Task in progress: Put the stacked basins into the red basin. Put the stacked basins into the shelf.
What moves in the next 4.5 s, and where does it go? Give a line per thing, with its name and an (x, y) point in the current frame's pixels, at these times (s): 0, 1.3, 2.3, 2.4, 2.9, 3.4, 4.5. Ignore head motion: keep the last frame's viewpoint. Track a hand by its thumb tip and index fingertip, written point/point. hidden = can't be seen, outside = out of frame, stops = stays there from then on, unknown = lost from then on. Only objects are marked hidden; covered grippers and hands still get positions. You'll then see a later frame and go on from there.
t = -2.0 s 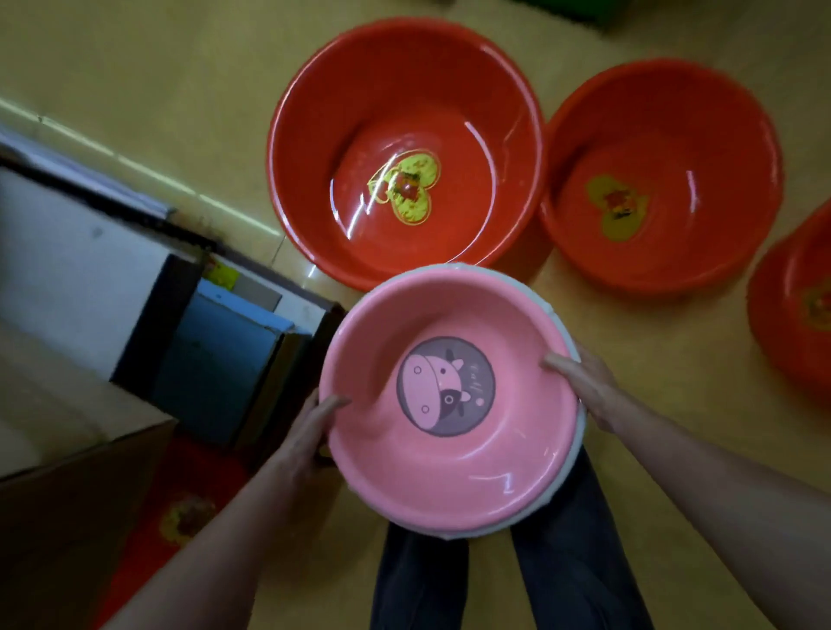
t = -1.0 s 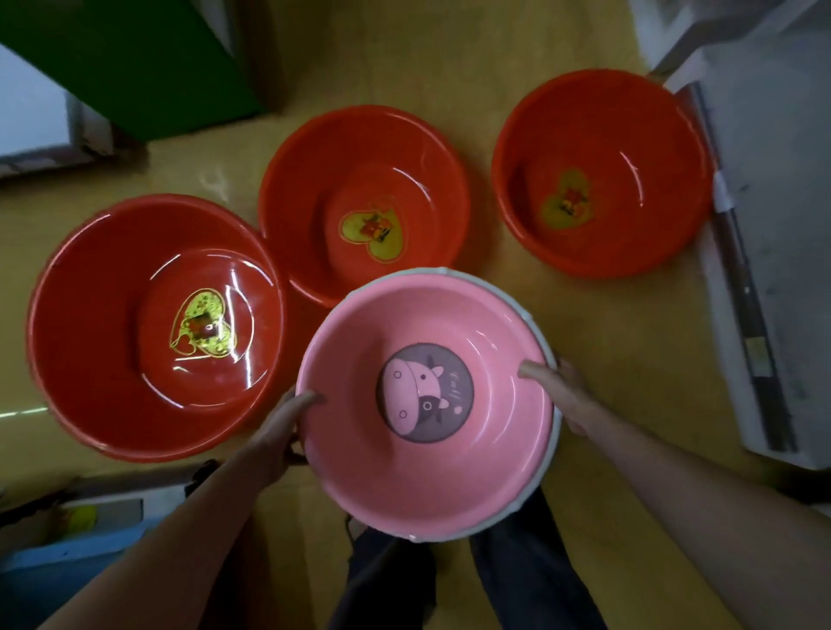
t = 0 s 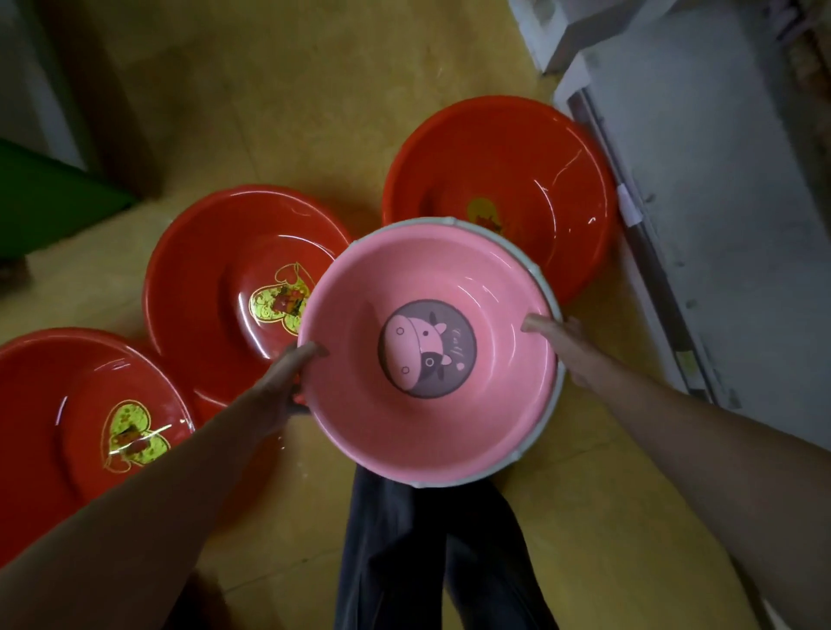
stack of small basins with pink cow basin on top: (430, 351) (497, 199) (496, 200) (496, 198) (496, 202) (500, 206) (310, 253)
medium red basin: (501, 188) (501, 188) (501, 188) (501, 188) (490, 200) (495, 205) (318, 253)
left hand: (328, 349)/(324, 344) (429, 215)/(414, 216) (441, 230)/(414, 242) (435, 223)/(395, 247) (431, 229)/(391, 258) (424, 242)/(385, 273) (204, 318)/(207, 379)
right hand: (524, 325)/(526, 318) (562, 168)/(557, 173) (540, 156)/(545, 153) (545, 151)/(565, 129) (544, 149)/(571, 129) (555, 143)/(575, 120) (336, 147)/(380, 110)

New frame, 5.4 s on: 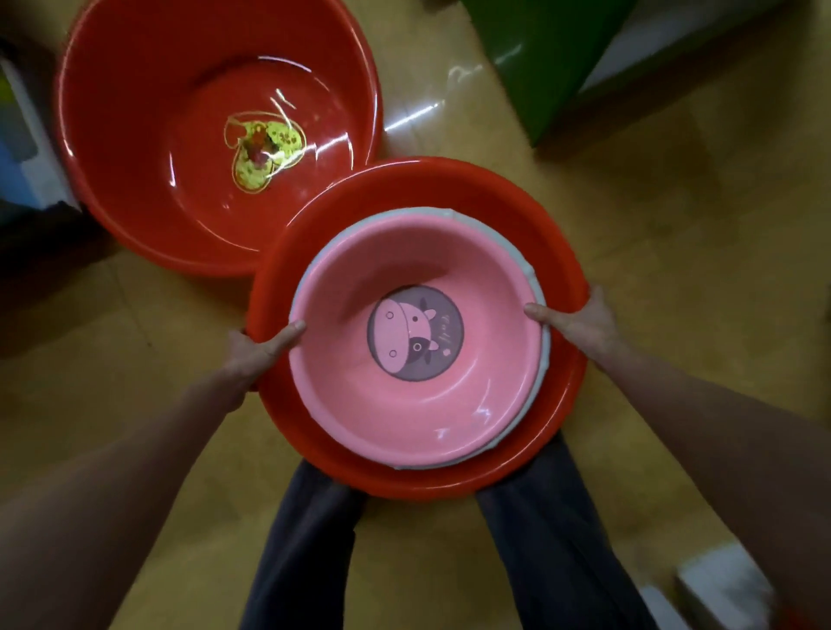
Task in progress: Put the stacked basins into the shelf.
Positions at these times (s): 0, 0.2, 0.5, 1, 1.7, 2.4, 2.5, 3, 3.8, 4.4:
stack of small basins with pink cow basin on top: (418, 338) (418, 338) (424, 325) (425, 318) (427, 316) (443, 353) (444, 360) (404, 337) (244, 251) (161, 103)
medium red basin: (418, 327) (416, 325) (420, 313) (421, 302) (423, 302) (442, 344) (443, 351) (402, 330) (241, 252) (157, 99)
left hand: (306, 322)/(259, 331) (310, 342)/(267, 351) (323, 338)/(281, 348) (329, 329)/(293, 345) (322, 327)/(302, 338) (332, 355)/(309, 357) (332, 361)/(307, 363) (268, 348)/(242, 350) outside outside
right hand: (524, 309)/(576, 283) (507, 297)/(550, 267) (492, 287)/(530, 256) (495, 282)/(534, 250) (509, 269)/(530, 256) (538, 287)/(546, 285) (537, 292)/(550, 288) (507, 275)/(530, 253) (337, 123)/(404, 109) outside

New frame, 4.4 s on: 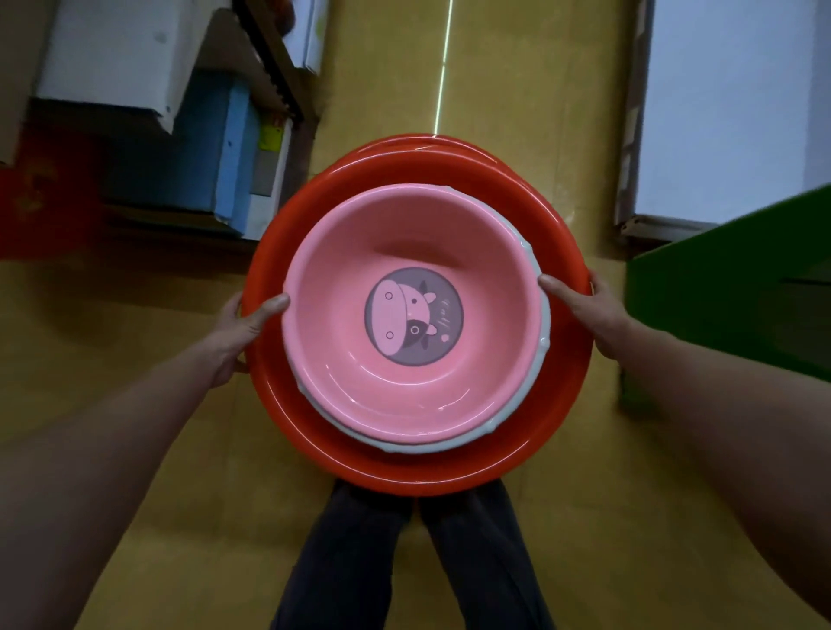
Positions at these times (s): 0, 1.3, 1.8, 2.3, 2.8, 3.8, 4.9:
stack of small basins with pink cow basin on top: (414, 317) (420, 263) (411, 268) (412, 271) (413, 267) (386, 224) outside
medium red basin: (417, 321) (419, 257) (413, 259) (415, 262) (416, 258) (396, 222) outside
large red basin: (422, 143) (422, 143) (422, 143) (422, 143) (409, 198) (371, 115) hidden
left hand: (289, 292)/(256, 287) (344, 263)/(305, 271) (344, 265)/(303, 279) (300, 283)/(287, 295) (293, 279)/(306, 292) (203, 285)/(225, 283) outside
right hand: (541, 275)/(570, 266) (497, 215)/(527, 208) (486, 224)/(518, 214) (544, 203)/(554, 211) (530, 202)/(535, 223) (546, 90)/(556, 115) outside

